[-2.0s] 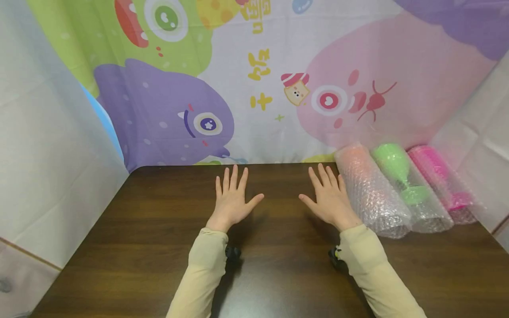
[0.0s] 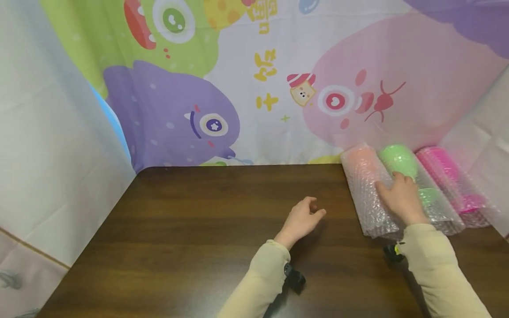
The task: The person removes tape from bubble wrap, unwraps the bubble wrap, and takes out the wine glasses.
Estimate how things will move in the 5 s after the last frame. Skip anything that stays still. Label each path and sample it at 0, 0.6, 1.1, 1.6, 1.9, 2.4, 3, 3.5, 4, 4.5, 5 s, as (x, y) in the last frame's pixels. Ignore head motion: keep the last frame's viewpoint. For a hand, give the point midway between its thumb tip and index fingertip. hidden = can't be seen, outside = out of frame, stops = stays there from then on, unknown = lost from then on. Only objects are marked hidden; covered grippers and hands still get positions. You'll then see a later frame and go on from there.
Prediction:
orange plastic wine glass: (370, 176) (364, 178) (357, 183) (349, 185) (340, 188) (325, 190) (311, 198) (302, 208) (294, 211) (289, 216) (288, 216)
clear bubble wrap sheet: (373, 193) (368, 194) (362, 200) (351, 202) (341, 206) (327, 208) (313, 215) (305, 227) (297, 232) (290, 238) (289, 239)
left hand: (315, 202) (338, 210) (338, 206) (327, 203) (318, 202) (304, 200) (292, 206) (284, 219) (277, 223) (271, 232) (269, 235)
right hand: (376, 176) (366, 180) (361, 185) (353, 187) (342, 189) (327, 191) (313, 197) (301, 207) (300, 208) (295, 215) (293, 219)

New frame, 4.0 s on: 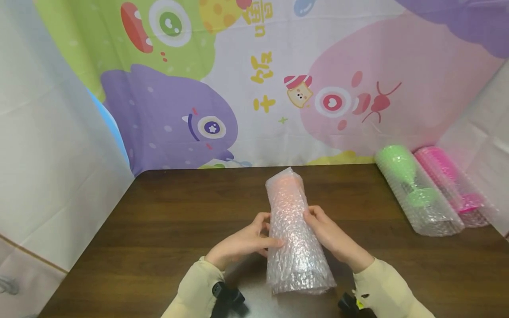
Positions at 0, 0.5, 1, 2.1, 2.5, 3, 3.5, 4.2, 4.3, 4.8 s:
orange plastic wine glass: (292, 212) (288, 217) (287, 217) (285, 218) (284, 218) stops
clear bubble wrap sheet: (296, 233) (288, 239) (287, 240) (285, 241) (284, 241) (283, 243) (281, 244) stops
left hand: (276, 225) (269, 234) (267, 236) (262, 229) (263, 201) (273, 186) (271, 190) stops
right hand: (299, 209) (293, 216) (292, 220) (293, 213) (292, 214) (289, 215) (287, 216) (284, 218) (283, 217) (285, 206)

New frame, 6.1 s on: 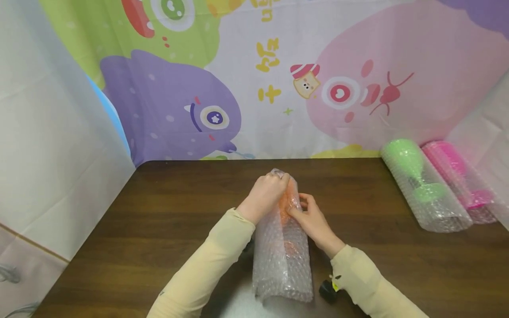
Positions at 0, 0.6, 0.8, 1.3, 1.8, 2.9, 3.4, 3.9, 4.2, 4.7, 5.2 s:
clear bubble wrap sheet: (282, 238) (282, 238) (282, 238) (281, 238) (280, 238) (280, 238) (279, 237) (275, 238) (274, 237) (270, 235) (268, 234)
left hand: (279, 178) (275, 180) (274, 181) (270, 179) (265, 173) (266, 181) (253, 182) (244, 188) (241, 189) (234, 189) (236, 187)
right hand: (289, 198) (288, 199) (288, 200) (288, 200) (289, 200) (289, 200) (290, 200) (293, 200) (293, 201) (294, 200) (297, 188)

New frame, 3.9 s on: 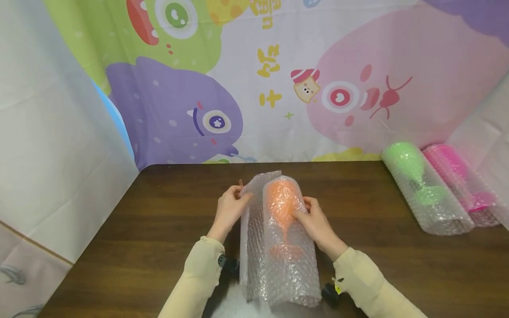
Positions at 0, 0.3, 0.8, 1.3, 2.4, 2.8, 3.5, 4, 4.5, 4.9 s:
clear bubble wrap sheet: (277, 240) (275, 239) (271, 238) (270, 237) (267, 238) (266, 237) stops
left hand: (246, 190) (242, 192) (236, 192) (237, 190) (238, 189) (238, 189) (233, 187) (231, 187) stops
right hand: (294, 203) (294, 203) (295, 203) (298, 191) (267, 204) (274, 198) (287, 192) (295, 192) (303, 192) (309, 191)

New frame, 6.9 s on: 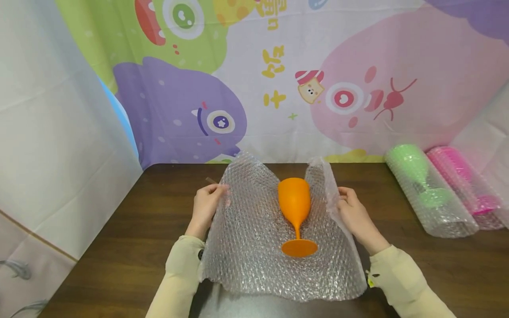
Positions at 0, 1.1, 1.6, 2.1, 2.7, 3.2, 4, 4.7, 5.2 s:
clear bubble wrap sheet: (281, 232) (286, 233) (288, 232) (290, 232) (288, 231) (288, 231) (290, 231) stops
left hand: (227, 186) (227, 187) (224, 189) (222, 196) (220, 201) (219, 202) (206, 177) (264, 166) (287, 176)
right hand: (333, 191) (339, 189) (343, 195) (344, 198) (348, 200) stops

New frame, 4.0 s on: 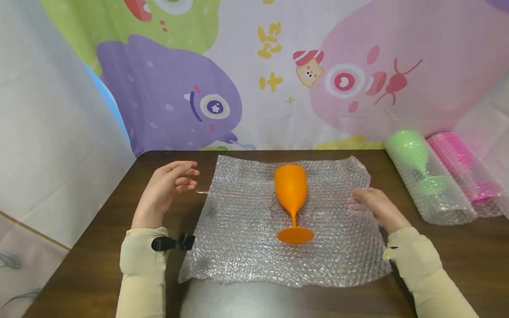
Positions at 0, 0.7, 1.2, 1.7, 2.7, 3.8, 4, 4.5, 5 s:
orange plastic wine glass: (292, 199) (292, 199) (292, 199) (293, 199) (292, 202) (292, 206) (290, 201) (264, 177) (230, 164)
left hand: (198, 165) (259, 154) (283, 165) (288, 171) (284, 174) (285, 172) (281, 169) (252, 154) (223, 147)
right hand: (346, 190) (347, 190) (346, 190) (347, 191) (346, 192) (346, 192) (347, 194) (352, 201) (352, 204)

